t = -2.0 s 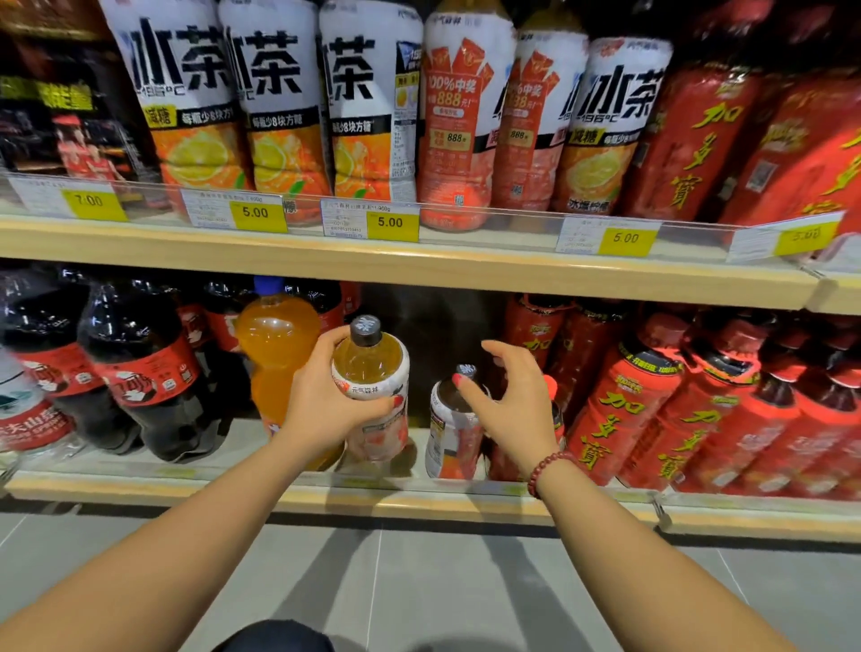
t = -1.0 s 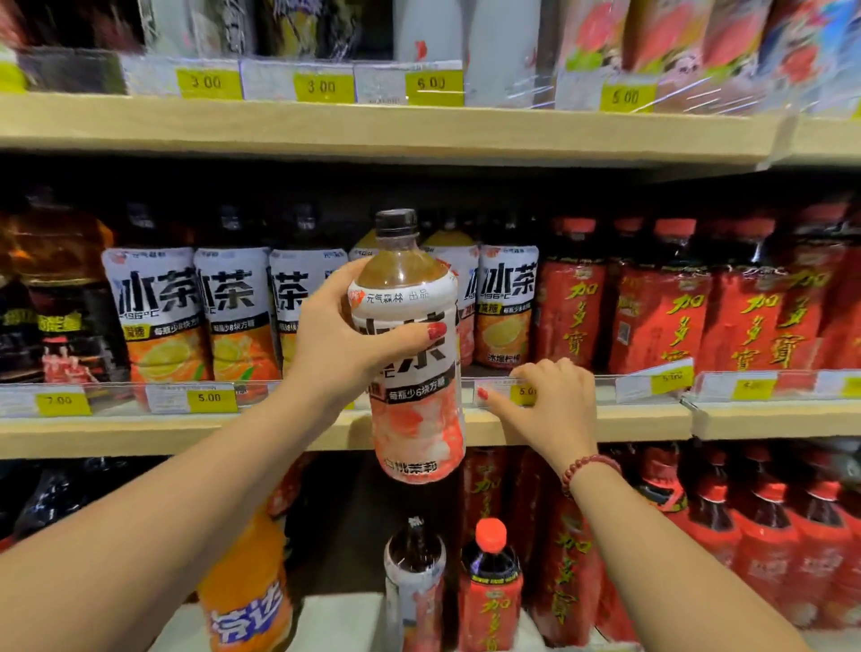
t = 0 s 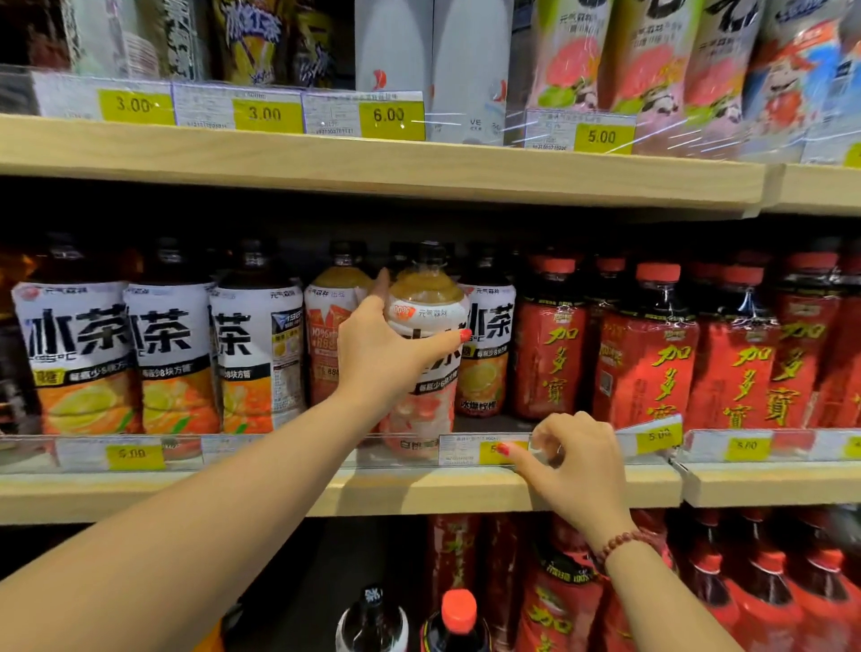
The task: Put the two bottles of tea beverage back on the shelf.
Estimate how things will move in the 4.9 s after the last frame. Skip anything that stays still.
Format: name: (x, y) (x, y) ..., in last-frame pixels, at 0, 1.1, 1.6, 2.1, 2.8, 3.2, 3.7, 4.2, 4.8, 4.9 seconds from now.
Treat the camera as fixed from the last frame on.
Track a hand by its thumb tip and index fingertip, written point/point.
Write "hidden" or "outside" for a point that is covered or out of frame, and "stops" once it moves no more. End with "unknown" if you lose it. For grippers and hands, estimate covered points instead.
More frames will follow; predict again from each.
iced tea bottle with white and orange label: (371, 629) (371, 629) (371, 629) (371, 629) outside outside (359, 644) (438, 516) (553, 336) (555, 336)
left hand: (462, 328)/(400, 284) (424, 380)/(394, 372) (376, 405)/(355, 403) (344, 462)/(335, 430) (351, 448)/(330, 435) (348, 446)/(331, 433) (347, 446)/(330, 430) (350, 448)/(332, 434) (352, 454)/(335, 442) (350, 456)/(335, 443)
right hand: (499, 444)/(536, 456) (500, 446)/(532, 454) (498, 446)/(531, 456) (392, 599)/(403, 571) outside/(392, 611) outside/(386, 617) (325, 638)/(376, 582) (440, 467)/(456, 453) (553, 293)/(580, 305) (556, 302)/(583, 314)

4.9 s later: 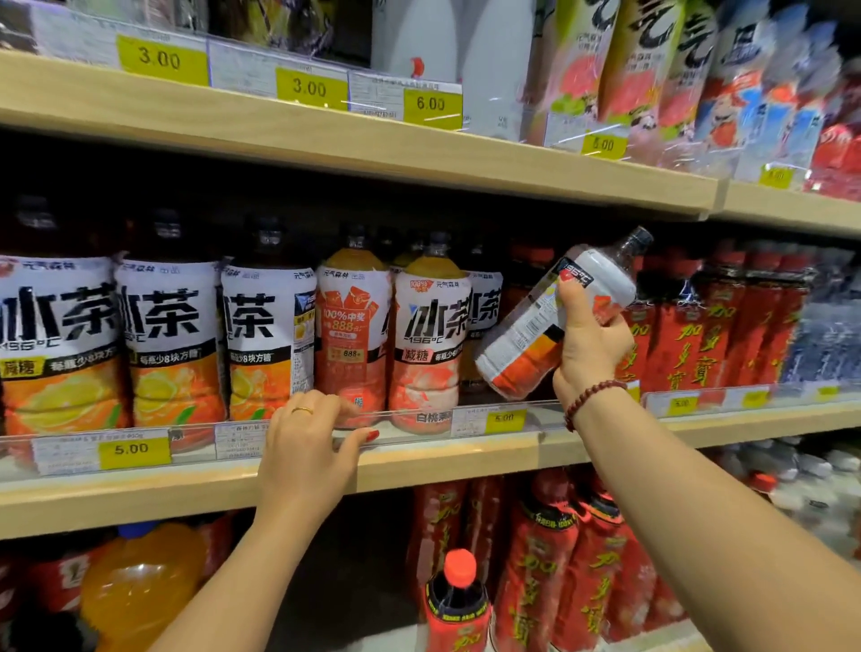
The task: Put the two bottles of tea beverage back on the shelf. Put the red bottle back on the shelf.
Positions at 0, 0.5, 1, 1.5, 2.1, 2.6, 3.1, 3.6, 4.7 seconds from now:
iced tea bottle with white and orange label: (560, 316) (498, 334) (495, 339) (499, 338) stops
red herbal tea bottle: (456, 608) (456, 608) (456, 608) (456, 608) (456, 608) (456, 608) (456, 618) (453, 618) (519, 515)
left hand: (369, 434)/(355, 422) (369, 442)/(356, 426) (371, 432)/(357, 422) (370, 433)/(358, 420) (365, 434)/(356, 420) (422, 414)/(405, 400) (426, 423)/(405, 414) (424, 420)/(400, 409) (419, 419)/(403, 411)
right hand: (558, 287)/(578, 297) (477, 315)/(505, 328) (482, 367)/(497, 365) (475, 369)/(506, 375) (479, 377)/(506, 379) (500, 525)/(508, 479) (444, 649)/(475, 575) outside/(458, 584) (512, 526)/(525, 490)

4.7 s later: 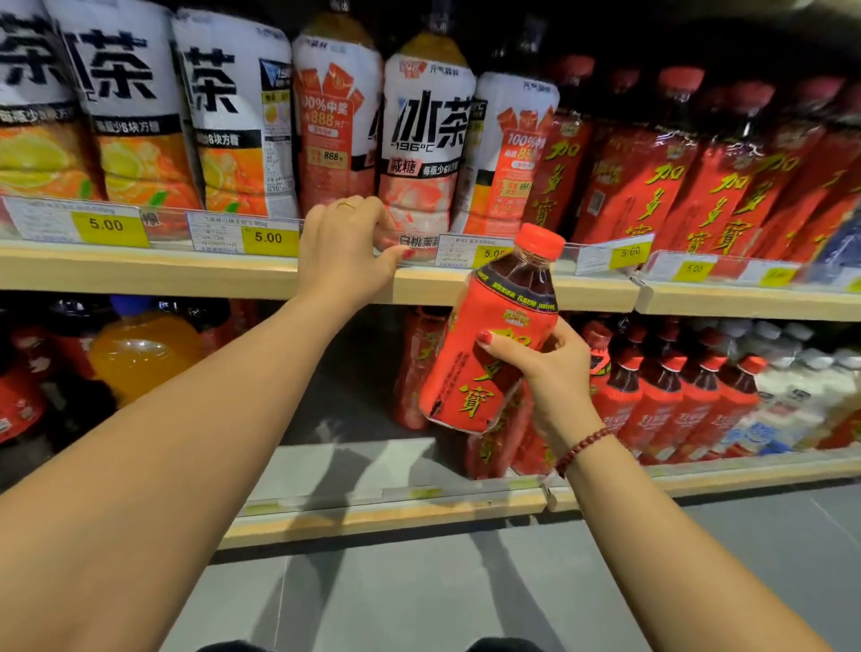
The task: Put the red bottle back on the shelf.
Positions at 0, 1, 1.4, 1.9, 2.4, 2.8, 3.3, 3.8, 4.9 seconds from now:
red herbal tea bottle: (490, 336) (615, 118) (604, 120) (603, 119) (597, 142) (578, 171) stops
left hand: (405, 241)/(389, 230) (401, 253)/(387, 240) (401, 253)/(387, 240) (402, 257)/(388, 242) (401, 259)/(389, 243) (399, 262)/(389, 246) (399, 262)/(389, 244) (399, 262)/(391, 244) (413, 242)/(394, 237)
right hand: (479, 342)/(501, 318) (591, 130)/(629, 106) (582, 125)/(611, 103) (598, 126)/(612, 103) (593, 142)/(608, 119) (579, 163)/(586, 159) (569, 175)/(622, 156) (641, 169)/(645, 149) (629, 208)/(622, 113)

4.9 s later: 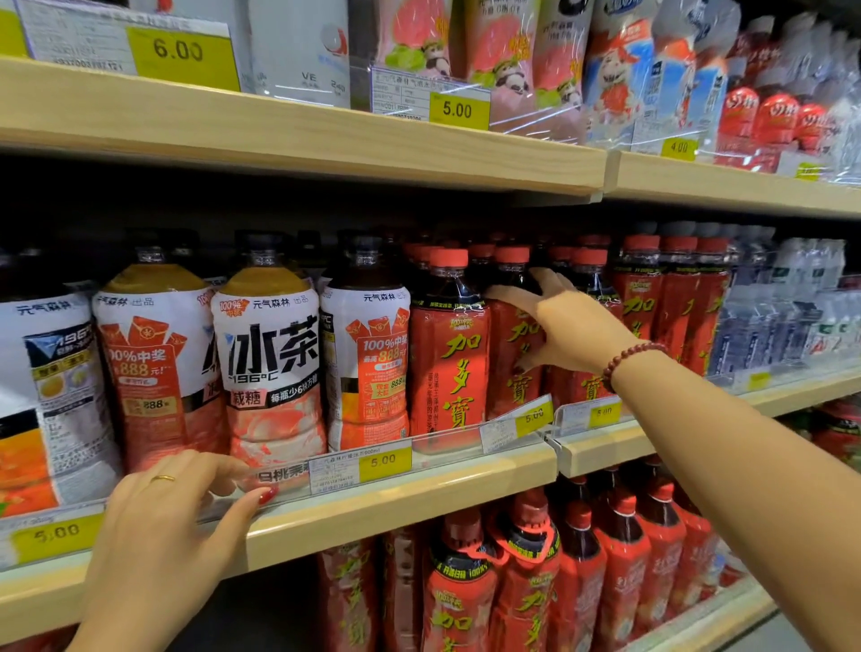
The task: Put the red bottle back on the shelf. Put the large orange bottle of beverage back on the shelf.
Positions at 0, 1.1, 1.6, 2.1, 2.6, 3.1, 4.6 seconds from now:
left hand: (263, 495)/(246, 483) (262, 496)/(241, 489) (263, 490)/(241, 488) (257, 500)/(250, 476) outside outside outside
right hand: (519, 369)/(484, 286) (489, 334)/(496, 290) (456, 370)/(491, 316) (388, 447)/(404, 410) outside outside outside

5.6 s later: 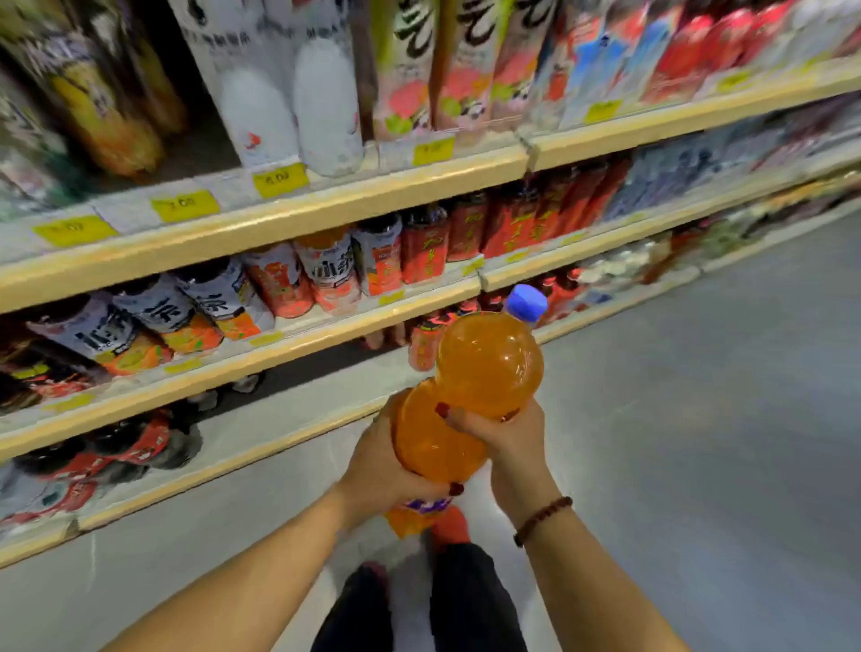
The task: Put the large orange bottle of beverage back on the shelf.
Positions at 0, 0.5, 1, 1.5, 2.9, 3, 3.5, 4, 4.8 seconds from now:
large orange Fanta bottle: (457, 410) (778, 411) outside outside outside outside outside outside outside
left hand: (461, 490)/(432, 393) (856, 488)/(736, 373) outside outside outside outside outside outside outside
right hand: (438, 412)/(472, 364) outside/(839, 312) outside outside outside outside outside outside outside

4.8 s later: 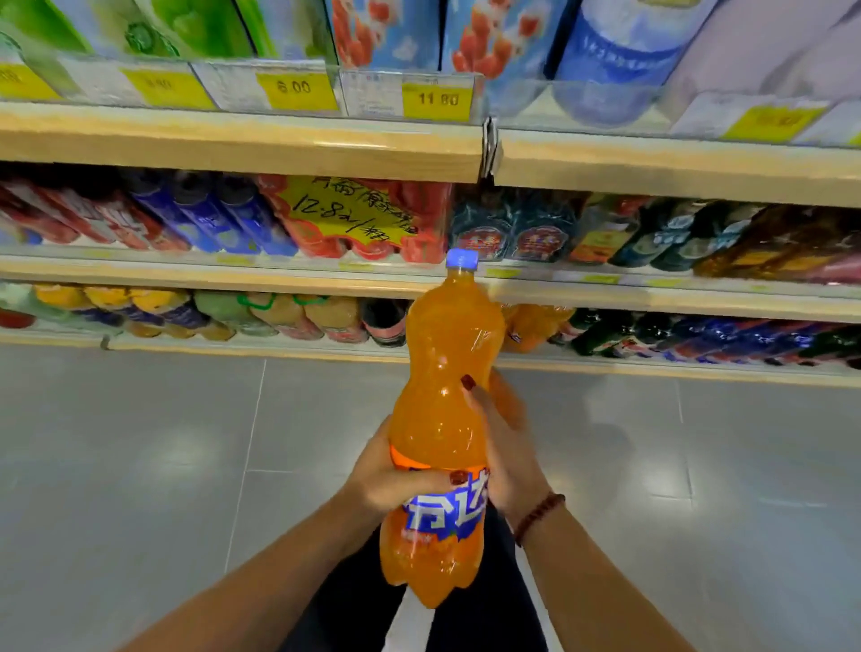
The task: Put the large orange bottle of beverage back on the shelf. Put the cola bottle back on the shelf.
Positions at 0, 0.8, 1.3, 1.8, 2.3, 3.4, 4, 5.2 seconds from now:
large orange Fanta bottle: (443, 430) (427, 396) (422, 366) (426, 334) (428, 320) (425, 328) (411, 340) (411, 340)
left hand: (470, 485)/(447, 421) (445, 427)/(427, 382) (440, 380)/(432, 344) (440, 345)/(424, 316) (439, 336)/(424, 320) (418, 342)/(413, 330) (376, 343)/(355, 317) (395, 363)/(380, 317)
right hand: (455, 386)/(453, 363) (437, 382)/(436, 358) (420, 348)/(427, 325) (414, 313)/(438, 286) (415, 309)/(440, 284) (429, 326)/(450, 305) (366, 324)/(391, 290) (372, 353)/(395, 320)

